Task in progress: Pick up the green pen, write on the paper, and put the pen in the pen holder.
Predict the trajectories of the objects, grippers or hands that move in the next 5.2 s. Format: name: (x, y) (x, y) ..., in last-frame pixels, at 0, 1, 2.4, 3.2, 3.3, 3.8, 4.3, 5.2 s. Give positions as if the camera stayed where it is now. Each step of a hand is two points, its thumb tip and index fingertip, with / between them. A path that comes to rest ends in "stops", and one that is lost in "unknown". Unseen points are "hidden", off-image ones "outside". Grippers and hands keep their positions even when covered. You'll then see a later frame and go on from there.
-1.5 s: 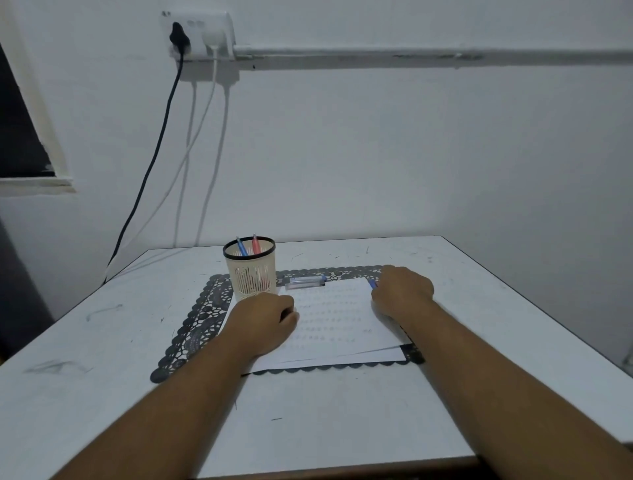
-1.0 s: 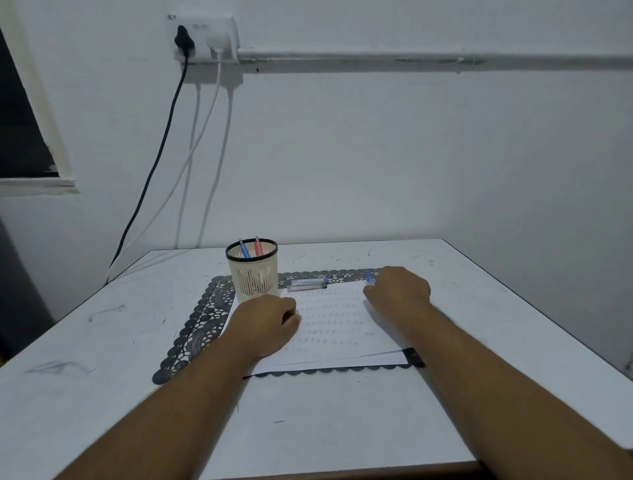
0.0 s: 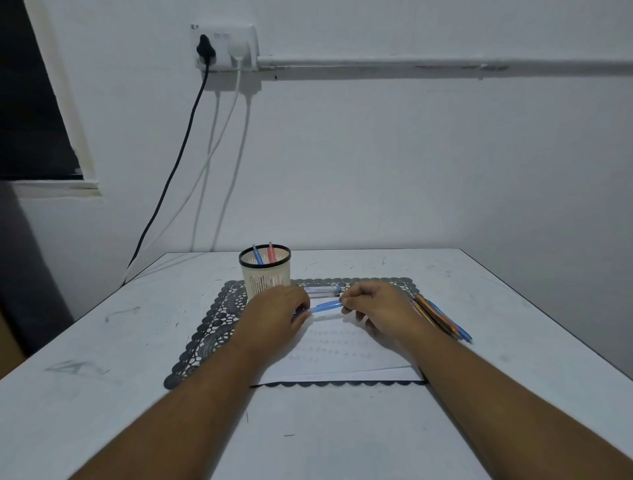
blue mechanical pencil: (316, 309) (314, 310) (319, 327) stops
left hand: (311, 312)/(303, 313) (312, 311)/(305, 312) (315, 320)/(314, 320) (317, 319)/(316, 313) (316, 319)/(316, 313) (316, 318)/(317, 311) (314, 312)/(318, 294) (304, 305)/(310, 297)
right hand: (344, 303)/(342, 303) (350, 300)/(348, 308) (350, 318)/(344, 315) (342, 283)/(336, 280) (341, 284)/(333, 281) (330, 296)/(331, 294) (343, 279)/(342, 292) (334, 282)/(328, 287)

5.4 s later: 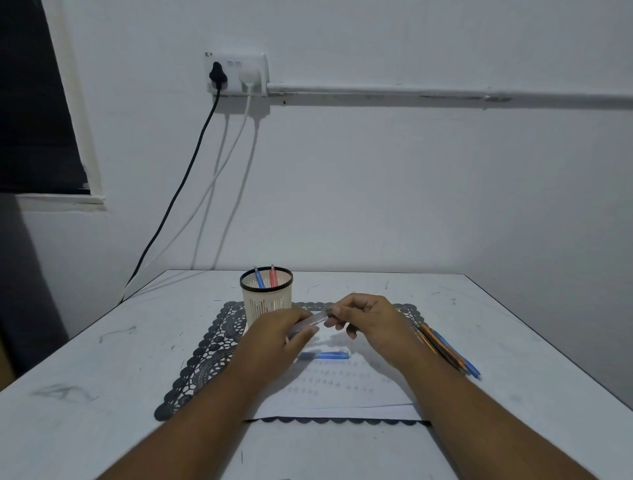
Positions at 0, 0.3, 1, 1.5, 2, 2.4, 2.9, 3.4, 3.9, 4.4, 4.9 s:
red-labelled pencil lead case: (312, 321) (314, 316) (310, 306) (310, 311) (312, 318) (314, 320) (314, 320) (313, 319) (311, 320) (337, 307) (341, 308)
left hand: (313, 325)/(315, 321) (310, 319)/(316, 308) (313, 311)/(309, 297) (310, 316)/(307, 306) (308, 331)/(308, 317) (312, 333)/(310, 321) (315, 335)/(313, 316) (317, 328)/(315, 316) (314, 331)/(314, 318) (337, 322)/(347, 290) (327, 310)/(344, 299)
right hand: (336, 307)/(329, 312) (334, 311)/(328, 306) (324, 323)/(318, 324) (330, 314)/(328, 318) (334, 309)/(331, 306) (333, 305)/(334, 306) (335, 304)/(337, 298) (333, 301)/(336, 300) (349, 288)/(348, 287) (365, 299)/(362, 298) (371, 300)/(369, 299)

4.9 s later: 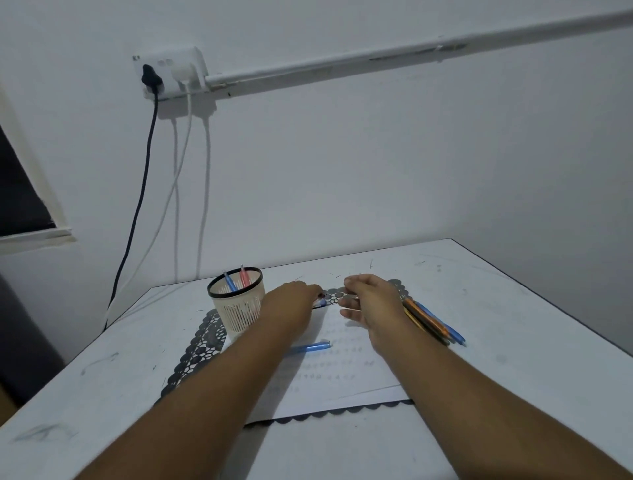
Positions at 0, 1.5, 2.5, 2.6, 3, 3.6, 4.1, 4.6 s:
blue mechanical pencil: (302, 348) (300, 334) (294, 320) (293, 320) (293, 319) (293, 314) stops
red-labelled pencil lead case: (318, 297) (290, 309) stops
left hand: (304, 301)/(321, 287) (287, 334)/(290, 336) (285, 323)/(286, 326) (282, 323)/(285, 325) (284, 323)/(286, 324) (280, 320)/(285, 317) (278, 317)/(282, 312) (278, 320)/(282, 319)
right hand: (346, 284)/(344, 283) (335, 285)/(333, 284) (324, 281)/(323, 283) (324, 282)/(323, 284) (320, 289)/(317, 290) (313, 292)/(308, 297) (310, 300)/(307, 308) (317, 340)/(316, 346)

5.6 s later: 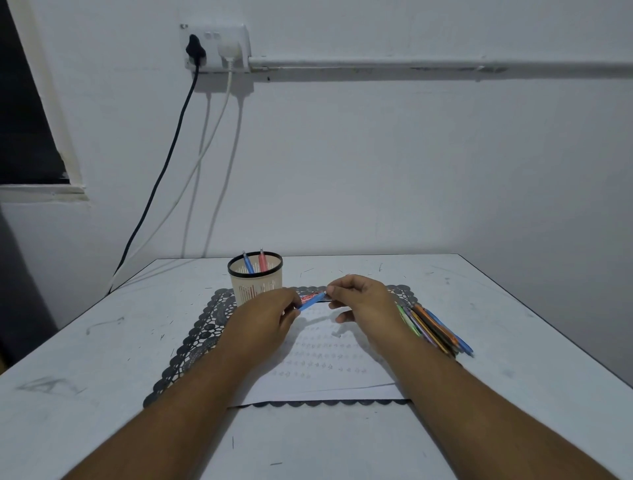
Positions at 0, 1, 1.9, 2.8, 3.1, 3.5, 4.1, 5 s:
blue mechanical pencil: (305, 306) (304, 305) (303, 323) (302, 325) (303, 321) (304, 316) (317, 298) (335, 292)
small clear pencil cap: hidden hidden hidden (334, 315) (330, 313) (329, 308) (341, 271) (357, 260)
left hand: (296, 307)/(300, 307) (295, 305)/(300, 304) (299, 318)/(297, 322) (295, 318)/(295, 325) (298, 317)/(294, 323) (298, 314)/(298, 317) (306, 310)/(311, 302) (316, 328)/(311, 330)
right hand: (331, 291)/(329, 291) (330, 292)/(327, 292) (335, 331)/(334, 332) (339, 314)/(334, 316) (334, 308)/(328, 310) (332, 305)/(325, 305) (331, 280)/(328, 278) (360, 256)/(345, 280)

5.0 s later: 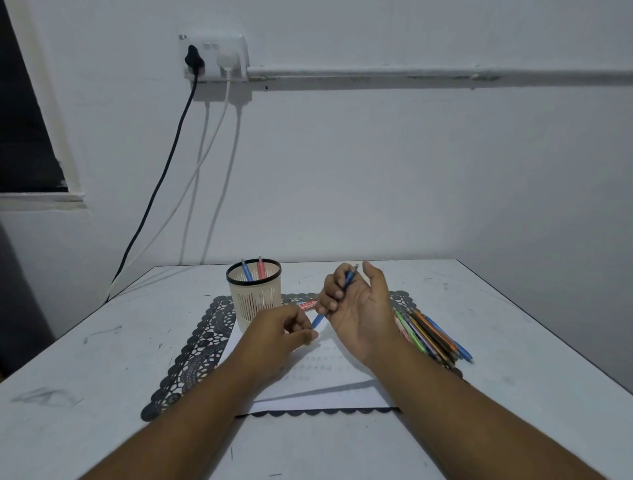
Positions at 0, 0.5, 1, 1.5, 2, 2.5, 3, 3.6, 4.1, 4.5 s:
blue mechanical pencil: (333, 299) (341, 301) (340, 304) (346, 298) stops
small clear pencil cap: (355, 267) (369, 273) (368, 277) (378, 272) (381, 271) (377, 271) stops
right hand: (358, 263)/(343, 287) (367, 270)/(359, 292) (365, 275)/(363, 294) (373, 273)/(368, 292) (375, 272)/(371, 289) (372, 270)/(369, 289) stops

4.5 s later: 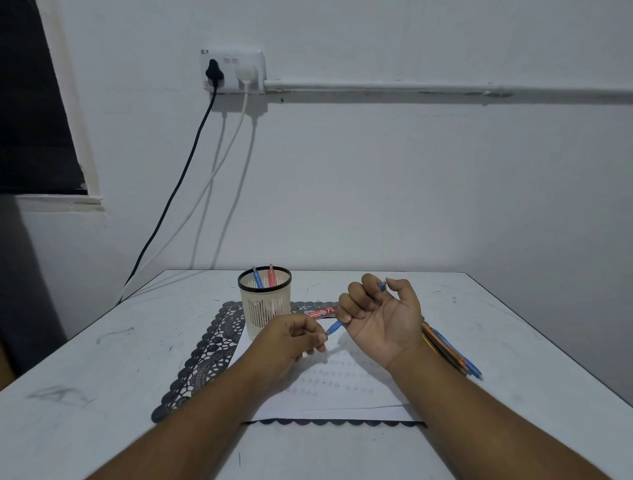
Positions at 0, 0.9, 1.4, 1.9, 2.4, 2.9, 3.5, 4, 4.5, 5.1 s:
blue mechanical pencil: (355, 310) (355, 311) (354, 310) (360, 306) (360, 308) (359, 308) (359, 307) (354, 297) (365, 362) (356, 359)
small clear pencil cap: (385, 285) (385, 286) (384, 286) (394, 281) (391, 282) (389, 283) (390, 280) (385, 274) (401, 346) (382, 327)
left hand: (325, 340)/(324, 341) (324, 342)/(325, 342) (323, 341)/(324, 342) (319, 344)/(326, 337) (318, 345)/(324, 340) (321, 346)/(324, 341) (320, 344)/(325, 341) (315, 326)/(316, 330) (303, 384)/(312, 361) (293, 382)/(317, 364)
right hand: (380, 282)/(379, 302) (381, 284)/(381, 302) (380, 283)/(379, 302) (389, 281)/(386, 299) (387, 281)/(386, 299) (385, 281)/(384, 299) (388, 278)/(383, 298) (340, 292)/(331, 309) (338, 385)/(333, 384) (335, 386)/(336, 386)

